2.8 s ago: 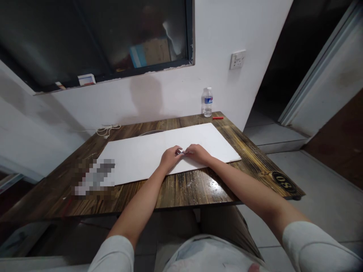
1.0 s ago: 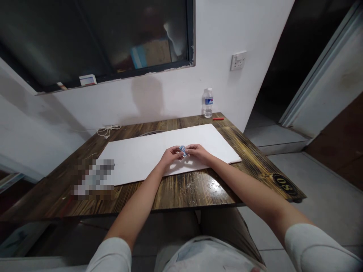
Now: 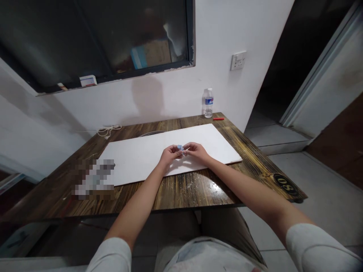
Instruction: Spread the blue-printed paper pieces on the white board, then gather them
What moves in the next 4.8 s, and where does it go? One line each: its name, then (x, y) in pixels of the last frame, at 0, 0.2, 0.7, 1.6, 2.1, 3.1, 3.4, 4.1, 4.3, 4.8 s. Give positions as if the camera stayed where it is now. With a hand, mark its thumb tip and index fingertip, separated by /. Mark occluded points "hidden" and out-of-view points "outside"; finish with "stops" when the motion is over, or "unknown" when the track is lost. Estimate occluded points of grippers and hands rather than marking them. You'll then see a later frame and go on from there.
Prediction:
left hand: (184, 151)/(181, 149) (183, 151)/(180, 150) (182, 150)/(180, 149) (183, 151)/(181, 150) (183, 152)/(182, 150) (182, 150)/(180, 148) (184, 152)/(183, 150) (183, 151)/(184, 153) (183, 153)/(184, 156) (183, 152)/(183, 156)
right hand: (183, 153)/(183, 149) (183, 151)/(183, 150) (182, 154)/(181, 154) (184, 153)/(184, 156) (184, 152)/(185, 156) (185, 147)/(185, 150) (185, 150)/(183, 146) (183, 157)/(181, 145) (183, 162)/(178, 148) (182, 158)/(179, 152)

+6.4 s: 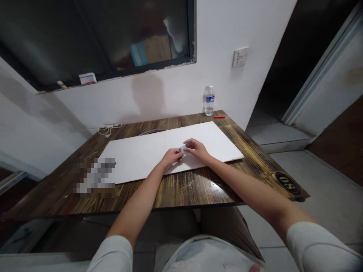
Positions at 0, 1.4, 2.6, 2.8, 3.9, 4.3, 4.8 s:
left hand: (187, 152)/(183, 156) (182, 150)/(180, 146) (179, 153)/(178, 156) (182, 155)/(181, 153) (185, 159)/(187, 159) (181, 160)/(174, 149) (190, 160)/(192, 161)
right hand: (184, 149)/(184, 144) (188, 146)/(189, 141) (187, 156)/(184, 156) (186, 159)/(183, 159) (193, 137)/(194, 147) (190, 139)/(192, 150) (197, 135)/(196, 146)

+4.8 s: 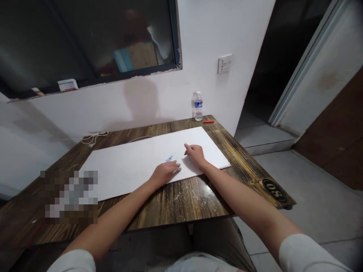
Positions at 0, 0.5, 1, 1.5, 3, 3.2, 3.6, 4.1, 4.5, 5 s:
bunch of blue-printed paper pieces: (170, 160) (170, 161) (171, 161) (163, 156) (181, 158) (175, 160) (172, 153) (177, 151) (173, 154) (182, 153)
left hand: (178, 171)/(181, 171) (181, 162)/(176, 151) (169, 167)/(172, 167) (175, 157)/(166, 150) (181, 166)/(183, 164) (169, 168)/(170, 170) (177, 160)/(169, 151) (186, 167)/(192, 161) (166, 162)/(166, 157) (189, 155)/(190, 148)
right hand: (185, 144)/(185, 155) (183, 145)/(184, 156) (183, 146)/(184, 156) (182, 146)/(183, 157) (184, 144)/(185, 155) (185, 144)/(185, 155) (190, 142)/(187, 148) (199, 139)/(195, 141) stops

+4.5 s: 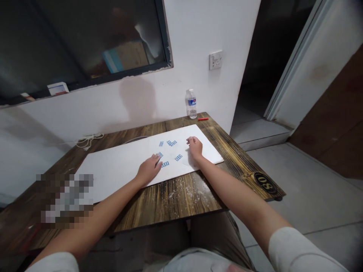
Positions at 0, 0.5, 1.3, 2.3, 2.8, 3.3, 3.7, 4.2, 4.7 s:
bunch of blue-printed paper pieces: (168, 153) (177, 152) (171, 154) (158, 157) (175, 157) (171, 156) (174, 155) (172, 160) (169, 150)
left hand: (161, 162)/(161, 157) (184, 153)/(185, 146) (178, 159)/(171, 149) (171, 159)/(163, 149) (171, 163)/(176, 163) (167, 162)/(160, 153) (174, 141)/(171, 138) (172, 160)/(175, 159) (171, 145)/(168, 140)

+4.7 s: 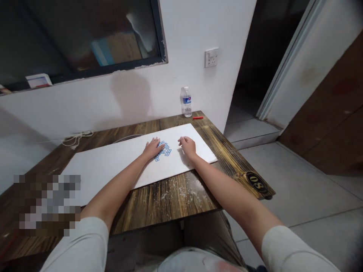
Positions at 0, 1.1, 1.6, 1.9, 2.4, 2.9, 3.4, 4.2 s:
bunch of blue-printed paper pieces: (162, 150) (161, 153) (163, 153) (161, 155) (171, 145) (170, 154) (169, 154) (172, 155)
left hand: (165, 144)/(161, 139) (171, 153)/(171, 145) (154, 172)/(158, 169) (158, 169)/(154, 156) (177, 147)/(176, 139) (161, 168)/(164, 167) (159, 157)/(155, 148) (165, 161)/(172, 158)

